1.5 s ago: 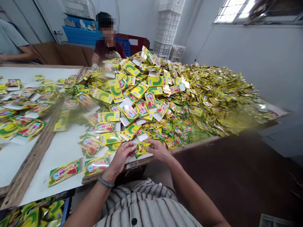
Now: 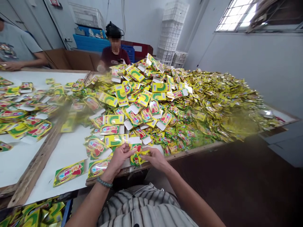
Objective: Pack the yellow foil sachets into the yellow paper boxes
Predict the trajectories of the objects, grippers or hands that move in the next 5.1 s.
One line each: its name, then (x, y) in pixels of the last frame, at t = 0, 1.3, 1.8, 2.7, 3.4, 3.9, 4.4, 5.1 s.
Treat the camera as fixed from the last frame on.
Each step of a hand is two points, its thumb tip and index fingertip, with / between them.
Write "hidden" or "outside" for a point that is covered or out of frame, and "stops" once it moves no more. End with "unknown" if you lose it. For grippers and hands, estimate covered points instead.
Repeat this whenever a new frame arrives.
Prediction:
yellow paper box: hidden hidden hidden (118, 150) (130, 143) (116, 152) (109, 156) (108, 157)
yellow foil sachets: (143, 152) (139, 141) (137, 147) hidden hidden hidden hidden hidden
left hand: (137, 149)/(134, 145) (139, 153)/(139, 148) (139, 153)/(140, 147) (109, 129)/(103, 122) (134, 144)/(133, 140) (120, 148)/(116, 144) (108, 154)/(105, 150) (108, 154)/(106, 149)
right hand: (141, 155)/(141, 153) (139, 142)/(136, 139) (139, 147)/(137, 146) (142, 141)/(147, 134) (150, 142)/(150, 135) (146, 144)/(144, 142) (133, 147)/(135, 144) (126, 155)/(129, 151)

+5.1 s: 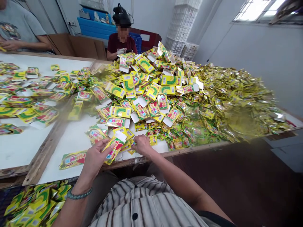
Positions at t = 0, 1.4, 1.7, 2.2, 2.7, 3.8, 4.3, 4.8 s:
yellow paper box: (114, 147) (127, 152) (127, 154) (129, 155) (128, 156) (129, 158) (125, 159) (39, 91)
yellow foil sachets: (132, 147) (144, 146) (142, 138) (139, 144) (137, 143) hidden hidden hidden
yellow foil sachets: hidden hidden hidden hidden hidden hidden (154, 142) (149, 147)
left hand: (115, 144)/(112, 139) (128, 147)/(125, 143) (130, 148)/(127, 144) (131, 150)/(129, 144) (129, 150)/(128, 144) (132, 149)/(131, 144) (128, 153)/(127, 147) (122, 127)/(119, 125)
right hand: (131, 146)/(134, 143) (146, 144)/(147, 144) (142, 137)/(145, 136) (137, 142)/(139, 142) (139, 141)/(141, 142) (135, 146)/(135, 151) (134, 151)/(134, 145) (150, 138)/(147, 139)

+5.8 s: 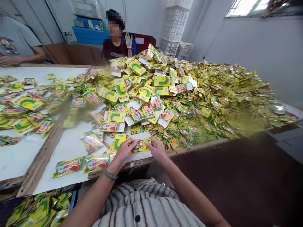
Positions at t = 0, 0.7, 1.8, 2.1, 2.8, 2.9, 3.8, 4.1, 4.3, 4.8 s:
yellow paper box: (113, 149) (116, 152) (124, 154) (127, 154) (125, 155) (124, 157) (126, 180) (130, 180) (139, 178) (142, 174)
yellow foil sachets: (141, 146) (140, 148) (140, 145) (140, 142) (139, 143) (138, 145) (144, 162) (144, 166) (153, 166) hidden
left hand: (141, 141)/(139, 143) (126, 140)/(115, 127) (129, 153)/(127, 146) (130, 154)/(128, 146) (127, 152)/(128, 146) (127, 152)/(128, 147) (128, 173)/(126, 161) (133, 177)/(128, 162) (141, 174)/(135, 160) (150, 170)/(144, 161)

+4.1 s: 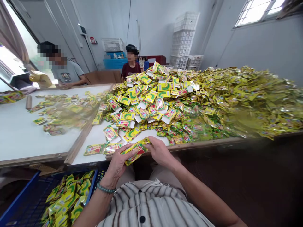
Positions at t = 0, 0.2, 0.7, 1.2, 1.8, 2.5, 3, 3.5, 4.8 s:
yellow paper box: (134, 153) (138, 150) (139, 152) (144, 152) (138, 157) (100, 124) (78, 104) stops
yellow paper box: (132, 134) (132, 134) (132, 134) (132, 134) (132, 134) (132, 134) (133, 133) (139, 134) (134, 132)
yellow foil sachets: (145, 144) (151, 143) hidden hidden hidden hidden hidden hidden hidden
yellow foil sachets: hidden hidden hidden hidden hidden hidden hidden (149, 142) (144, 135)
left hand: (136, 150)/(134, 144) (142, 148)/(140, 142) (149, 147)/(146, 143) (151, 148)/(149, 145) (138, 151)/(138, 149) unknown
right hand: (146, 144)/(146, 147) (151, 141)/(151, 142) (152, 145)/(155, 152) (151, 148)/(148, 149) (139, 149)/(137, 150) (141, 140)/(139, 141) (149, 130)/(145, 131) (150, 138)/(149, 137) (145, 135)/(149, 136)

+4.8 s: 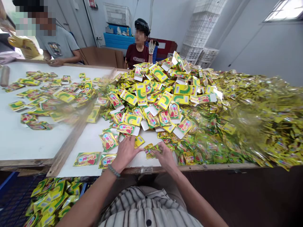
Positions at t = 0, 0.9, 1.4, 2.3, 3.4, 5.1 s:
yellow paper box: (138, 142) (143, 154) (146, 157) (144, 158) (142, 159) hidden
yellow foil sachets: (151, 151) (157, 147) (155, 147) hidden hidden hidden
yellow foil sachet: hidden hidden hidden (161, 143) (153, 148) hidden
left hand: (142, 148)/(137, 140) (142, 154)/(139, 148) (144, 154)/(143, 150) (145, 152)/(144, 149) (144, 154)/(143, 147) (131, 140)/(128, 137)
right hand: (152, 150)/(157, 152) (159, 145)/(162, 144) (155, 145)/(159, 142) (161, 143)/(163, 141) (152, 148)/(151, 144) (166, 136)/(162, 136)

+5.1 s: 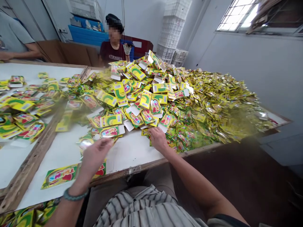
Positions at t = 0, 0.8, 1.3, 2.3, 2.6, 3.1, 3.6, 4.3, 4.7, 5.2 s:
yellow paper box: (96, 171) (96, 171) (96, 171) (110, 160) (122, 161) (123, 160) (124, 165) (124, 167) (119, 172) hidden
yellow foil sachet: hidden (132, 152) (128, 155) (135, 150) (136, 148) (134, 145) (134, 152) hidden hidden hidden
yellow-green foil sachet: (151, 136) (145, 146) (133, 153) (136, 151) (138, 148) (135, 145) (135, 152) hidden hidden hidden
left hand: (115, 142)/(111, 140) (137, 151)/(133, 150) (135, 154)/(133, 152) (112, 158)/(111, 154) (121, 156)/(122, 152) (122, 152)/(123, 149) (129, 157)/(127, 152) (129, 160)/(127, 153) (126, 155)/(127, 153) unknown
right hand: (150, 132)/(147, 132) (146, 144)/(146, 144) (135, 152)/(139, 154) (135, 151)/(135, 148) (137, 147)/(136, 146) (135, 144)/(133, 140) (131, 155)/(135, 156) (133, 153)/(133, 154) (122, 162)/(122, 153) (135, 156)/(135, 153)

